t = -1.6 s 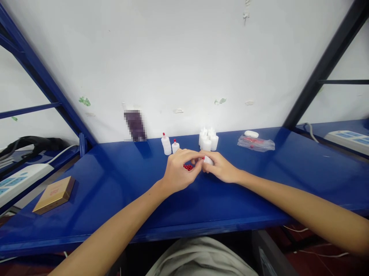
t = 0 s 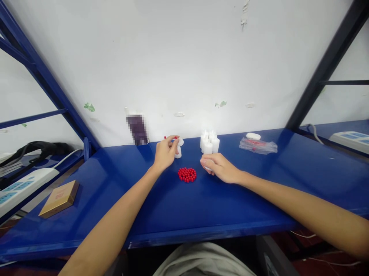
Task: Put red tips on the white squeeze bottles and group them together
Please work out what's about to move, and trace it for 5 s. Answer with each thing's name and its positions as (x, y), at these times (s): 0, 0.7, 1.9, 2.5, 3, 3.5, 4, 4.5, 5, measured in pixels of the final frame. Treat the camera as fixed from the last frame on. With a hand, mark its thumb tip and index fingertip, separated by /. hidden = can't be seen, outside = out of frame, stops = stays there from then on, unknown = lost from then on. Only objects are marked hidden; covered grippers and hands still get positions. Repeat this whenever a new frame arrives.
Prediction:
white squeeze bottle: hidden hidden (209, 167) (212, 164) (209, 168) (207, 168) (171, 141) (179, 147) (175, 146)
left hand: (180, 139)/(181, 138) (178, 141)/(179, 137) (200, 179)/(200, 173) (202, 163)/(204, 161) (204, 166)/(206, 163) (208, 170)/(208, 170) (174, 135)/(173, 134) (182, 144)/(184, 142) (196, 182)/(197, 173)
right hand: (200, 159)/(210, 171) (199, 161)/(207, 172) (201, 160)/(208, 171) (205, 151)/(204, 164) (202, 161)/(207, 172) (201, 166)/(206, 175) (201, 159)/(204, 170) (198, 166)/(210, 167) (206, 155)/(203, 164)

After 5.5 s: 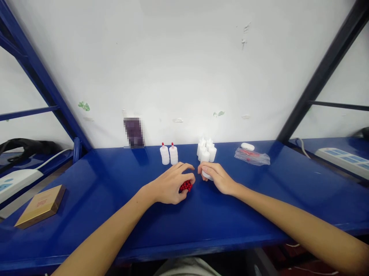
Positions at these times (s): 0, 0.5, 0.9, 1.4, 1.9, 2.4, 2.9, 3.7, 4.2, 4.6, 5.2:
white squeeze bottle: (206, 174) (205, 175) (207, 180) (207, 182) (176, 166) (167, 166) hidden hidden (167, 167) stops
white squeeze bottle: hidden hidden hidden hidden hidden (207, 180) (204, 184) (215, 184) (207, 181) hidden hidden
left hand: (185, 190)/(191, 187) (190, 189)/(192, 191) (199, 178)/(201, 177) (200, 184)/(202, 184) (176, 164)/(174, 164) (165, 164)/(167, 162) (188, 175)/(187, 175) (195, 178)/(201, 173) (199, 182)/(201, 181) (200, 185)/(200, 185) (203, 187)/(205, 186)
right hand: (202, 166)/(200, 175) (201, 168)/(199, 178) (203, 174)/(206, 184) (198, 181)/(203, 190) (197, 173)/(199, 180) (199, 182)/(195, 180) (198, 187)/(194, 186) (198, 177)/(200, 175) (196, 184)/(199, 183) (197, 184)/(200, 187) (201, 185)/(202, 189)

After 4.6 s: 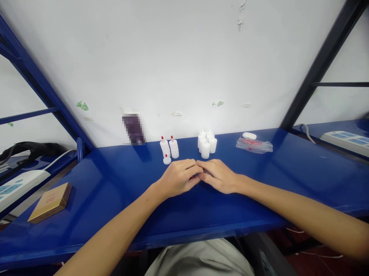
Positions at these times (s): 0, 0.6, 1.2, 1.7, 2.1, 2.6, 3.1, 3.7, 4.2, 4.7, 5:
white squeeze bottle: hidden hidden (165, 150) (167, 158) (167, 158) (166, 158) (166, 158) (166, 158) hidden hidden hidden
white squeeze bottle: hidden hidden hidden hidden (207, 164) (205, 169) hidden hidden (167, 155) stops
left hand: (200, 175)/(201, 176) (203, 177)/(206, 176) (167, 151)/(165, 150) (168, 152)/(167, 151) (192, 170)/(198, 161) (199, 172)/(199, 171) (201, 175)/(195, 176) (202, 176)/(202, 177) (171, 151)/(168, 154) (166, 152)/(164, 150) (166, 151)/(164, 153)
right hand: (198, 175)/(201, 177) (202, 175)/(203, 179) (199, 171)/(195, 168) (198, 175)/(194, 173) (195, 168)/(196, 169) (197, 174)/(194, 170) (199, 176)/(189, 165) (203, 174)/(187, 159) (204, 154)/(200, 151) (205, 161)/(202, 161) (217, 145)/(209, 134)

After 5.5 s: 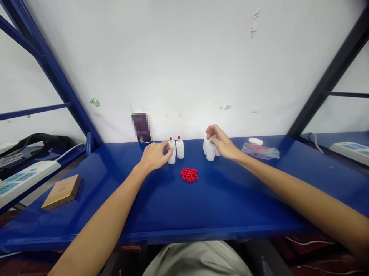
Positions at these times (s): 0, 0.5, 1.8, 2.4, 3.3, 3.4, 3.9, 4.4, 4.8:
white squeeze bottle: (212, 147) (212, 161) (209, 163) (212, 168) (171, 152) stops
left hand: (171, 149)/(167, 152) (197, 183)/(198, 179) (199, 158)/(200, 157) (203, 173)/(207, 172) (169, 145)/(165, 147) (171, 147)/(167, 148) (190, 165)/(190, 163) (198, 183)/(198, 177) (194, 179)/(196, 178)
right hand: (212, 142)/(206, 133) (210, 151)/(207, 144) (200, 165)/(199, 166) (201, 168)/(205, 176) (209, 154)/(205, 159) (209, 154)/(204, 161) (204, 157)/(204, 168) stops

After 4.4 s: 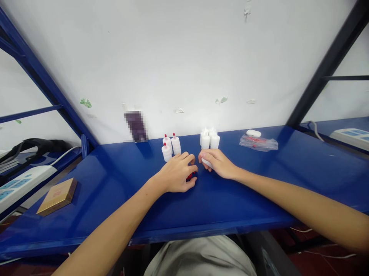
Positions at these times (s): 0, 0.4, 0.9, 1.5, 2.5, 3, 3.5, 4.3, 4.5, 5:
white squeeze bottle: (206, 162) (206, 162) (208, 161) (207, 164) (167, 148) (168, 149) (166, 151) stops
left hand: (196, 179)/(195, 173) (191, 175)/(194, 175) (199, 171)/(203, 171) (201, 165)/(206, 164) (166, 140)/(163, 142) (175, 148)/(175, 150) (190, 165)/(190, 166) (201, 165)/(200, 162) (202, 168)/(202, 167) (199, 162)/(198, 161)
right hand: (200, 153)/(202, 164) (200, 153)/(202, 165) (201, 152)/(198, 159) (201, 160)/(206, 171) (198, 158)/(206, 170) (195, 164)/(201, 169) (197, 168)/(193, 167) (199, 163)/(206, 172) (198, 165)/(206, 173) (198, 162)/(197, 164)

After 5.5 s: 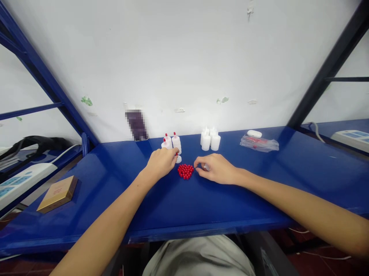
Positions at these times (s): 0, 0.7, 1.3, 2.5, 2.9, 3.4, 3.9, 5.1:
white squeeze bottle: (204, 166) (207, 160) (205, 164) hidden hidden (185, 149) (178, 155) (176, 153)
left hand: (176, 157)/(177, 154) (192, 162)/(196, 160) (197, 164)/(199, 160) (203, 171)/(205, 170) (202, 173)/(207, 171) (185, 151)/(185, 149) (174, 152)/(176, 149) (189, 171)/(190, 172)
right hand: (198, 168)/(195, 168) (195, 166)/(196, 166) (199, 165)/(194, 162) (200, 169)/(194, 165) (202, 170)/(197, 167) (199, 156)/(197, 157) (204, 156)/(200, 159) (216, 130)/(211, 125)

